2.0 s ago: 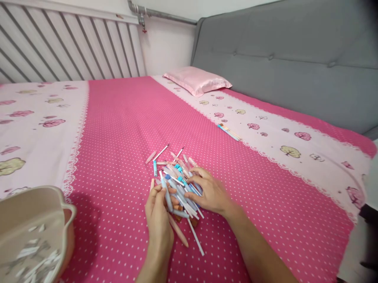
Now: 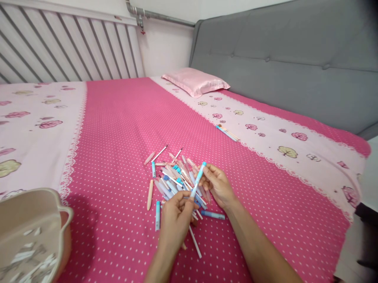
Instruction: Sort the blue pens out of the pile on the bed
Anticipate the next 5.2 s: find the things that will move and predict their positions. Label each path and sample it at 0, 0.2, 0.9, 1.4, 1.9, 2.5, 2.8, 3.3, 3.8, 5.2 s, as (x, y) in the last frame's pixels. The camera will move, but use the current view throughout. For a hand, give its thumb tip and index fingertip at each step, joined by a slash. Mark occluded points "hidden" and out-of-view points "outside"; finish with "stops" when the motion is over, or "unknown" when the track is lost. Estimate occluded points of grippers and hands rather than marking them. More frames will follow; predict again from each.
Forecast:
translucent pale blue pen barrel: (193, 193) (192, 194) (191, 193) (192, 193) (194, 194) (194, 194) (193, 195) (195, 194) (194, 194) (190, 203)
light blue pen sleeve: (201, 172) (198, 174) (196, 175) (197, 175) (197, 175) (197, 174) (197, 175) (198, 176) (198, 176) (197, 180)
right hand: (203, 168)/(201, 171) (199, 173)/(196, 173) (195, 186)/(189, 174) (196, 185)/(188, 171) (195, 187)/(189, 179) (198, 182)/(190, 174) (197, 185)/(189, 171) (195, 186)/(189, 173) (198, 186)/(191, 170) (194, 191)/(189, 178)

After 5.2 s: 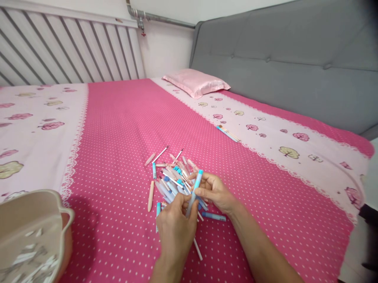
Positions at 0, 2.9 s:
left hand: (197, 201)/(191, 202) (220, 197)/(213, 190)

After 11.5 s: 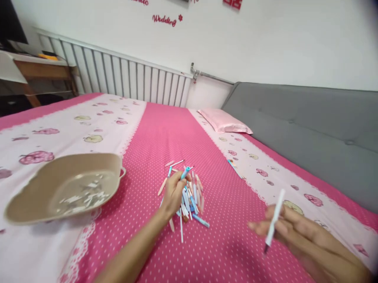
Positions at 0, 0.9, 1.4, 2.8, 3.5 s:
light blue pen sleeve: (185, 172) (185, 177) (184, 175) (175, 170) (189, 179)
white pen refill: (275, 219) (198, 156) (195, 160) hidden hidden
left hand: (184, 179)/(189, 182) (183, 179)/(187, 184) (183, 177)/(186, 183) (176, 173)/(180, 176) (188, 182)/(191, 187)
right hand: (275, 228)/(265, 220) (195, 158)/(193, 156) (193, 163)/(190, 160) (191, 174)/(189, 170) (195, 168)/(194, 164)

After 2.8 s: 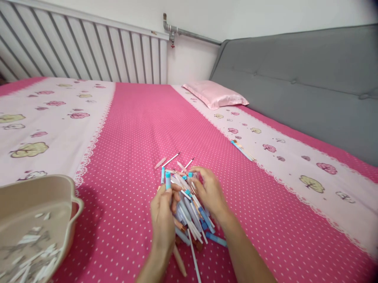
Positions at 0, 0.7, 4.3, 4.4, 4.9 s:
translucent pale blue pen barrel: (169, 194) hidden (181, 199) (179, 198) (184, 196)
light blue pen sleeve: (168, 181) (193, 189) (179, 177) (175, 177) (165, 176)
small blue pen end cap: (191, 175) (199, 173) (177, 163) (171, 163) (155, 165)
left hand: (172, 187)/(179, 186) (193, 195)/(199, 199) (182, 188)/(190, 180) (179, 186)/(184, 177) (176, 184)/(177, 176)
right hand: (194, 178)/(190, 172) (202, 176)/(198, 169) unknown

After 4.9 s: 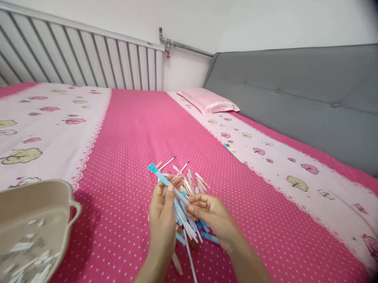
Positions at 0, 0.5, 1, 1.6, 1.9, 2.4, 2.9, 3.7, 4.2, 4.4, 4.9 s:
translucent pale blue pen barrel: (180, 197) (202, 180) (247, 168) (238, 161) (236, 158) stops
light blue pen sleeve: (162, 178) (192, 159) (242, 155) (231, 152) (229, 151) stops
small blue pen end cap: (152, 168) (186, 149) (240, 147) (226, 146) stops
left hand: (173, 185)/(173, 178) (187, 191)/(181, 177) (188, 192)/(185, 185) (190, 194)/(188, 188) (194, 197)/(193, 190) (193, 200)/(193, 192) (194, 199)/(195, 193) (194, 198)/(193, 191) (194, 198)/(193, 192) (194, 198)/(194, 192) (188, 194)/(187, 189)
right hand: (188, 206)/(188, 203) (206, 189)/(204, 187) (248, 175)/(250, 174) (242, 166)/(242, 165) (240, 163)/(240, 162) (240, 162)/(240, 161) (240, 162)/(241, 160) (241, 164)/(242, 163) stops

